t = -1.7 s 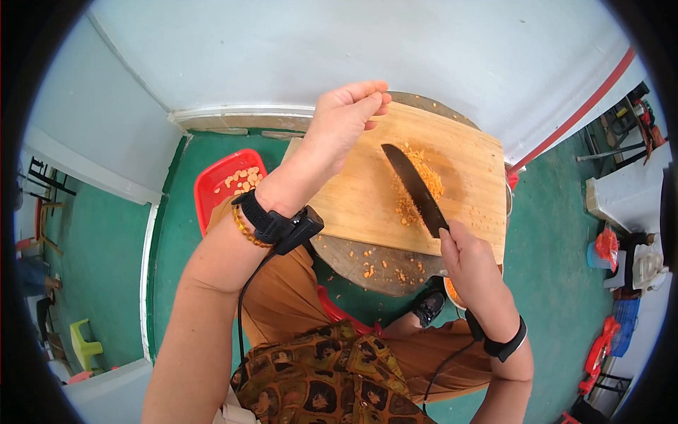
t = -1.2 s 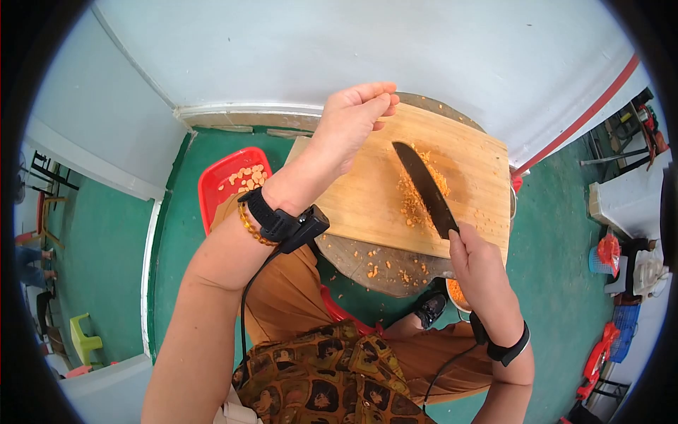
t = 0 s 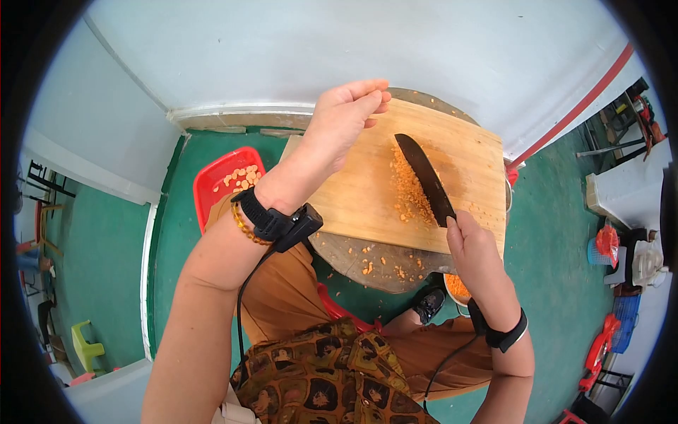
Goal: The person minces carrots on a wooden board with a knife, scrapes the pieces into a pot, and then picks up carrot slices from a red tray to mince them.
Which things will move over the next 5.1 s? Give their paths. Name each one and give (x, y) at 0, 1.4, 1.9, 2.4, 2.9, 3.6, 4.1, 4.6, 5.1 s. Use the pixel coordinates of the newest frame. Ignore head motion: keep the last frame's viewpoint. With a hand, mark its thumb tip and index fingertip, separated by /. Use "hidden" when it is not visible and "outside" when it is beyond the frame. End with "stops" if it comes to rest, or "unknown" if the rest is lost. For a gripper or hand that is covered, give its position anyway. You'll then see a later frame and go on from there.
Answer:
black kitchen knife: (433, 190) (436, 189) (438, 186) (449, 179) (458, 175) (454, 179) (455, 177) (452, 171) (442, 181)
right hand: (451, 224)/(454, 225) (455, 222)/(458, 223) (455, 218)/(461, 224) (465, 212)/(471, 222) (472, 205)/(476, 215) (469, 207)/(472, 217) (467, 207)/(472, 217) (466, 205)/(470, 213) (457, 205)/(462, 213)

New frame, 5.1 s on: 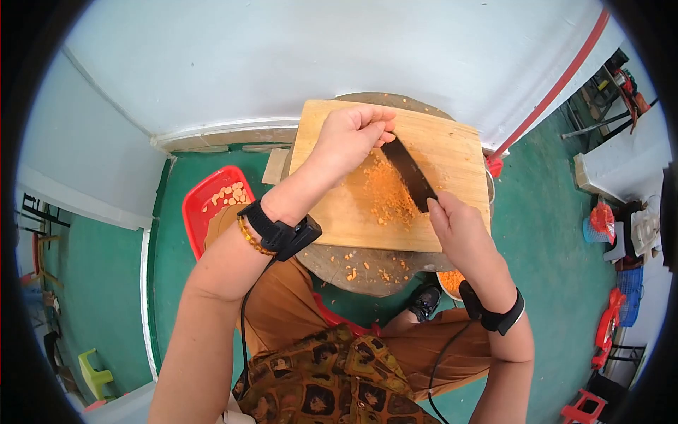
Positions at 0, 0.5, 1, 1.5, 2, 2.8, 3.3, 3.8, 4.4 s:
black kitchen knife: (414, 180) (402, 183) (409, 177) (418, 175) (426, 164) (404, 169) (421, 184) (480, 225) (437, 220)
left hand: (382, 125)/(392, 116) (383, 110)/(389, 100) (380, 104)/(385, 95) (385, 109)/(389, 101) (384, 110)/(389, 101) (357, 142)/(348, 125) (398, 226)/(370, 158) (392, 241)/(373, 158) (408, 209)/(377, 142)
right hand: (432, 203)/(438, 210) (423, 209)/(430, 217) (429, 204)/(436, 211) (436, 199)/(443, 207) (441, 197)/(447, 206) (430, 199)/(440, 203) (439, 211)/(447, 218) (484, 242)/(476, 250) (440, 239)/(432, 248)

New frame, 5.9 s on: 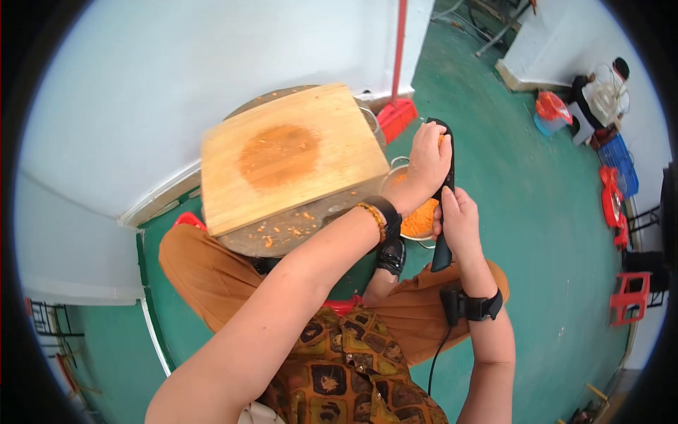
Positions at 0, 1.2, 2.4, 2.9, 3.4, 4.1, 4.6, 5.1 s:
black kitchen knife: (447, 180) (452, 129) (276, 154) (285, 143) (288, 139) (301, 131) (293, 133) (290, 138)
pile of minced carrot: (440, 143) (392, 220) hidden hidden hidden hidden hidden hidden
handful of carrot slices: hidden hidden hidden (201, 252) (201, 252) (205, 245) (207, 247) (185, 244)
left hand: (447, 138)/(442, 130) (411, 125)/(415, 135) (185, 199)/(186, 202) (201, 259)/(203, 258) (215, 262)/(205, 263) (222, 247)/(207, 240) (214, 239)/(217, 245) (197, 241)/(193, 240)
right hand: (445, 188)/(439, 201) (471, 151)/(460, 160) (297, 156)/(303, 174) (301, 144)/(303, 153) (304, 144)/(308, 154) (316, 142)/(319, 150) (306, 144)/(310, 152) (304, 146)/(305, 153)

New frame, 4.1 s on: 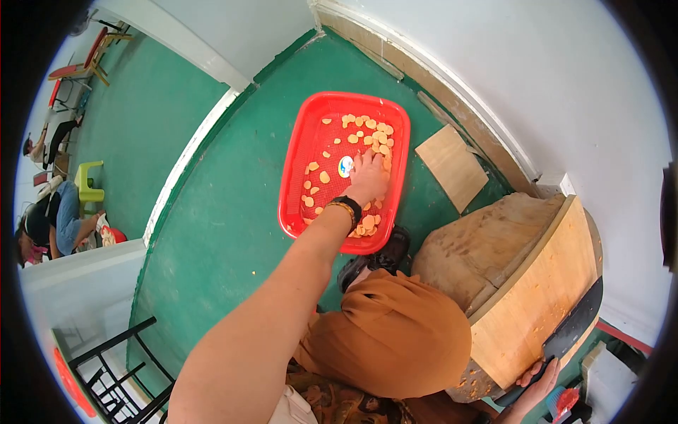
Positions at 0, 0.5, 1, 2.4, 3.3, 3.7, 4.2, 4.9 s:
black kitchen knife: (569, 330) (568, 331) (565, 335) (554, 383) (557, 375) (563, 373) (566, 362) (578, 358)
handful of carrot slices: (379, 172) (379, 180) (373, 157) (555, 394) stops
left hand: (384, 185)/(380, 155) (390, 173)/(382, 176) (380, 160)/(375, 148) (560, 345)/(575, 322) (540, 358)/(551, 350) (541, 360)/(550, 353) (543, 363)/(548, 356) (541, 357)/(546, 350)
right hand: (556, 363)/(549, 360) (557, 361)/(549, 359) (556, 360)/(549, 358) (542, 403)/(549, 384) (541, 404)/(547, 382) (545, 402)/(553, 380) (549, 391)/(556, 373) (560, 385)/(567, 364)

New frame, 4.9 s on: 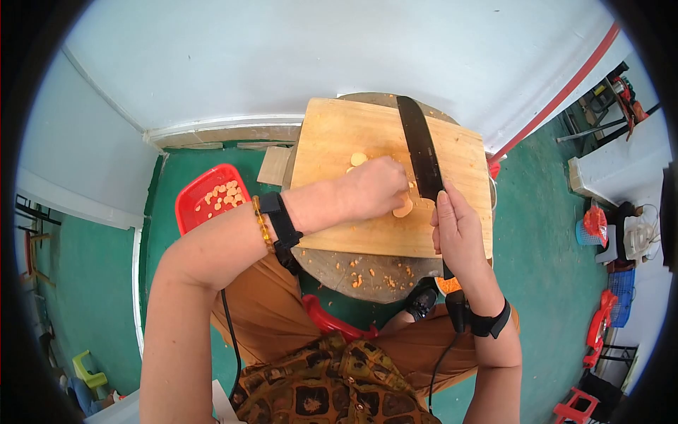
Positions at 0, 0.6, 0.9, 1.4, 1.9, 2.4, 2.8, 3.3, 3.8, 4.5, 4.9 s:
right hand: (438, 196)/(434, 180) (436, 198)/(428, 186) (434, 200)/(428, 186) (440, 198)/(430, 186) (438, 202)/(430, 193) (436, 202)/(426, 194) (440, 199)/(432, 189) (441, 198)/(431, 191) (434, 201)/(425, 198) (438, 203)/(429, 198) (438, 201)/(431, 198)

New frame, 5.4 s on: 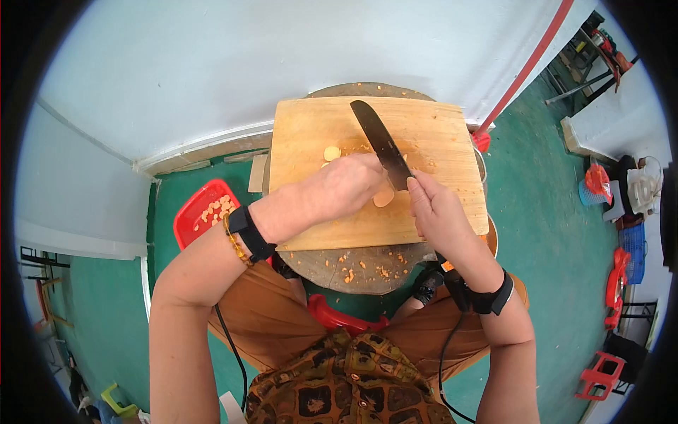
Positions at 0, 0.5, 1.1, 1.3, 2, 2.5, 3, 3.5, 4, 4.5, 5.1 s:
black kitchen knife: (390, 157) (394, 148) (396, 148) (397, 150) (399, 146) (397, 155) (391, 159) (399, 145) (394, 155) (395, 151) (388, 154)
left hand: (375, 191)/(377, 184) (372, 189)/(375, 184) (372, 190)/(376, 184) (374, 190)/(378, 184) (371, 189)/(375, 183) (375, 191)/(379, 184) (375, 191)/(380, 184) (374, 210)/(376, 188) (371, 204)/(379, 186) stops

